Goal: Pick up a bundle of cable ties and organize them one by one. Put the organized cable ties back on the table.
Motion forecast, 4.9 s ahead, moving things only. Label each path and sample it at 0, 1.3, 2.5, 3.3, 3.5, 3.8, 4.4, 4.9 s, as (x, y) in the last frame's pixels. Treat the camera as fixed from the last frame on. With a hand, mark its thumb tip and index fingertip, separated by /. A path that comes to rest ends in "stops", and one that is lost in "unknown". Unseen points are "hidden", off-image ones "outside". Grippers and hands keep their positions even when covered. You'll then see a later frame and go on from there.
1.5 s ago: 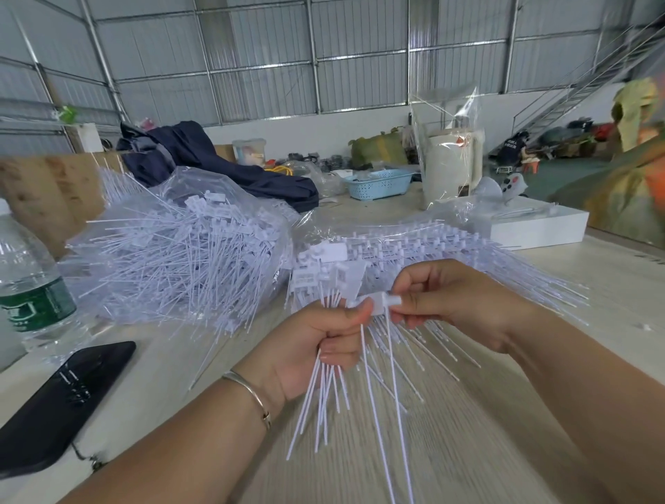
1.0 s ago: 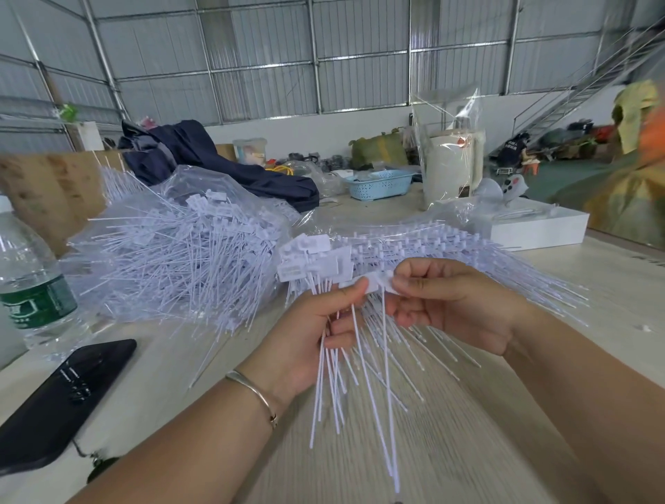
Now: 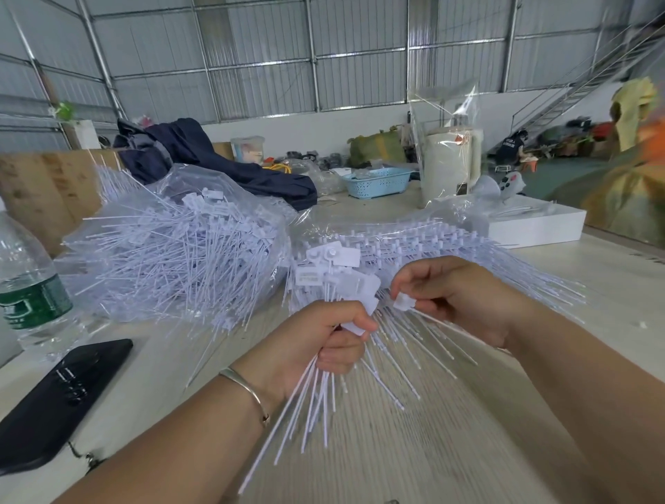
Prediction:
bundle of white tagged cable ties: (330, 303) (296, 274) (223, 244) (220, 222) (217, 219) hidden hidden hidden
left hand: (379, 330)/(342, 327) (330, 243)/(312, 274) (200, 251)/(202, 268) (225, 247)/(231, 246) (226, 246)/(229, 243) (241, 234)/(243, 224) (297, 288)/(305, 285) (336, 286)/(336, 295)
right hand: (399, 292)/(387, 296) (317, 335)/(307, 332) (283, 249)/(302, 258) (247, 203)/(255, 237) (254, 217)/(261, 238) (345, 224)/(349, 243) (420, 277)/(418, 282) (450, 252)/(431, 247)

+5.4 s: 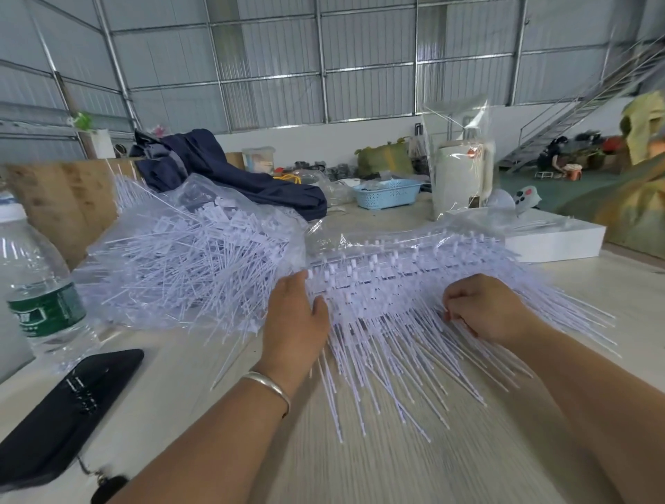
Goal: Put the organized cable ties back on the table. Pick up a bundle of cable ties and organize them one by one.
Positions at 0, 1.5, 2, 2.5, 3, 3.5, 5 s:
strip of joined white cable ties: hidden hidden (395, 287) (395, 278) (395, 275) (396, 262) (397, 275)
left hand: (318, 293)/(307, 268) (323, 290)/(310, 273) (322, 313)/(329, 303) (336, 298)/(335, 258) (340, 289)/(332, 284) (319, 287)/(323, 271) (349, 306)/(352, 253)
right hand: (458, 308)/(450, 323) (459, 290)/(443, 290) (394, 345)/(406, 289) (401, 310)/(416, 265) (392, 322)/(411, 262) (418, 277)/(433, 243) (432, 298)/(426, 253)

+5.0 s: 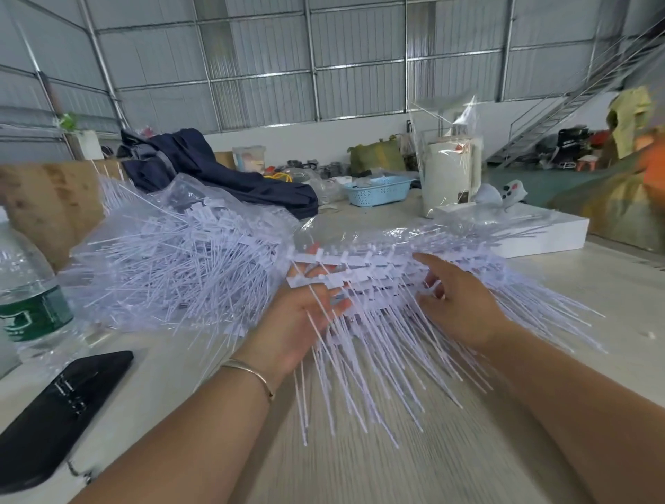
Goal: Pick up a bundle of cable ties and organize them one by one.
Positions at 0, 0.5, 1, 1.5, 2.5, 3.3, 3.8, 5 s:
strip of joined white cable ties: (384, 270) (381, 285) (413, 257) (407, 263) (408, 270) (408, 281) (410, 274) (407, 283)
left hand: (336, 302)/(339, 250) (288, 230)/(337, 256) (350, 261)/(358, 240) (329, 260)/(358, 266) (331, 259)/(373, 292) (332, 279)/(326, 303) (350, 265)/(349, 268) (370, 272)/(370, 288)
right hand: (420, 292)/(413, 248) (412, 299)/(393, 262) (431, 280)/(438, 235) (438, 260)/(437, 243) (454, 271)/(428, 244) (443, 263)/(422, 235) (383, 261)/(390, 277) (386, 282)/(385, 283)

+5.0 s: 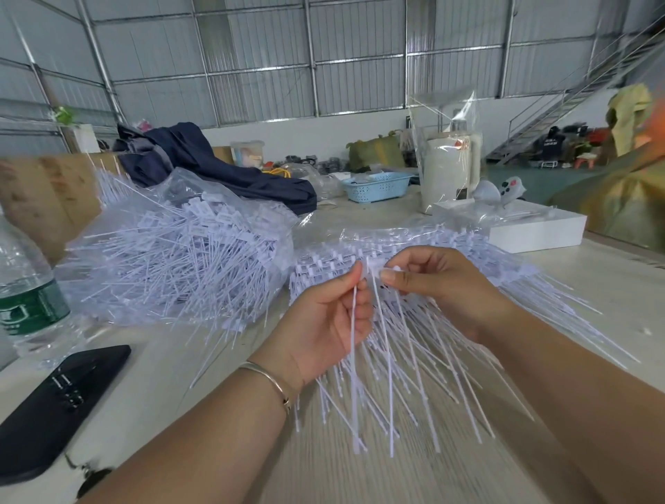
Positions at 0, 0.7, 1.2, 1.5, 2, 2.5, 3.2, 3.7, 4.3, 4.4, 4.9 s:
bundle of white tagged cable ties: hidden hidden hidden (311, 283) (313, 287) (332, 287) (329, 291) stops
left hand: (368, 267)/(368, 282) (366, 294)/(353, 304) (347, 272)/(319, 278) (335, 248)/(357, 271) (358, 275)/(338, 279) (381, 278)/(359, 290) (353, 262)/(345, 286) (336, 252)/(335, 290) (367, 284)/(352, 289) (367, 285)/(351, 293) (360, 274)/(335, 283)
right hand: (384, 277)/(383, 278) (391, 285)/(385, 277) (388, 270)/(389, 269) (390, 265)/(391, 270) (382, 265)/(406, 282) (388, 278)/(392, 283) (373, 280)/(387, 281) (406, 271)/(401, 256) (394, 269)/(398, 252) (393, 272)/(394, 254) (388, 261)/(402, 265)

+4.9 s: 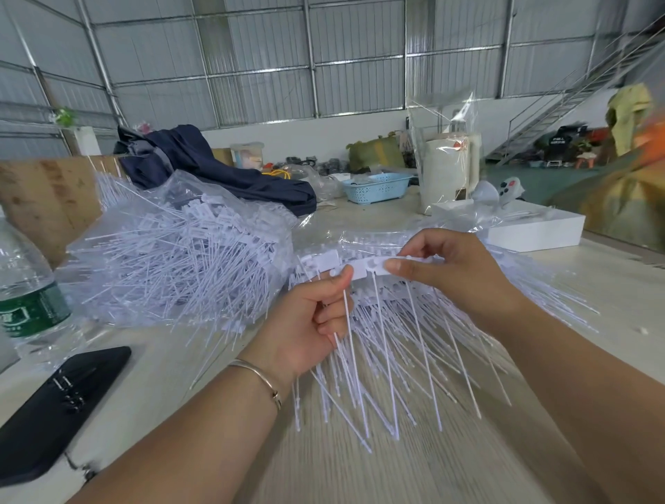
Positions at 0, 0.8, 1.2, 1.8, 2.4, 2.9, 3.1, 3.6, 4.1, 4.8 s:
strip of joined white cable ties: (405, 276) (405, 286) (408, 280) (403, 272) (406, 293) (403, 279) (400, 280) (399, 288) (402, 282) (407, 292)
bundle of white tagged cable ties: (324, 291) (328, 293) (318, 298) (318, 299) (340, 307) (326, 296) (321, 295) (331, 297) (340, 295) (321, 297)
left hand: (358, 276)/(333, 284) (350, 264)/(349, 280) (366, 294)/(367, 284) (365, 276)/(355, 289) (386, 284)/(387, 296) (347, 255)/(347, 280) (357, 258)/(347, 280) (378, 273)/(353, 295) (375, 263)/(365, 291) (369, 283)/(350, 290)
right hand: (386, 262)/(399, 266) (382, 268)/(390, 273) (407, 266)/(397, 265) (391, 256)/(395, 246) (386, 285)/(382, 295) (393, 278)/(397, 267) (403, 270)/(402, 262) (389, 282)/(393, 283) (380, 276)/(389, 273) (384, 275)/(375, 272)

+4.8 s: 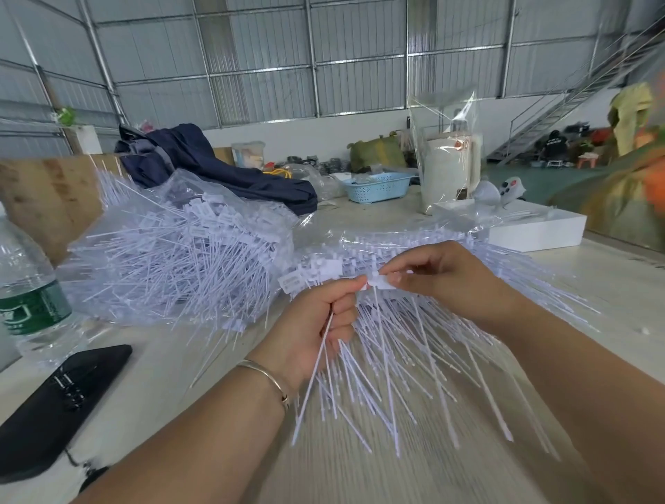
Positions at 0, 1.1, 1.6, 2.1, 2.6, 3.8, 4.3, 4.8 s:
strip of joined white cable ties: (407, 291) (399, 282) (398, 289) (410, 281) (394, 285) (391, 288) (389, 291) (397, 288)
bundle of white tagged cable ties: (322, 296) (314, 290) (342, 294) (323, 289) (323, 293) (327, 293) (343, 296) (333, 296)
left hand: (370, 282)/(350, 289) (360, 271)/(344, 280) (382, 268)/(393, 288) (370, 275)/(361, 281) (365, 264)/(359, 286) (377, 275)/(367, 292) (385, 276)/(413, 288) (386, 278)/(366, 298)
right hand: (385, 274)/(376, 272) (382, 277)/(391, 286) (384, 287)/(391, 293) (403, 273)/(398, 265) (389, 278)/(393, 265) (398, 292)/(395, 273) (387, 291)/(384, 284) (391, 279)/(387, 271)

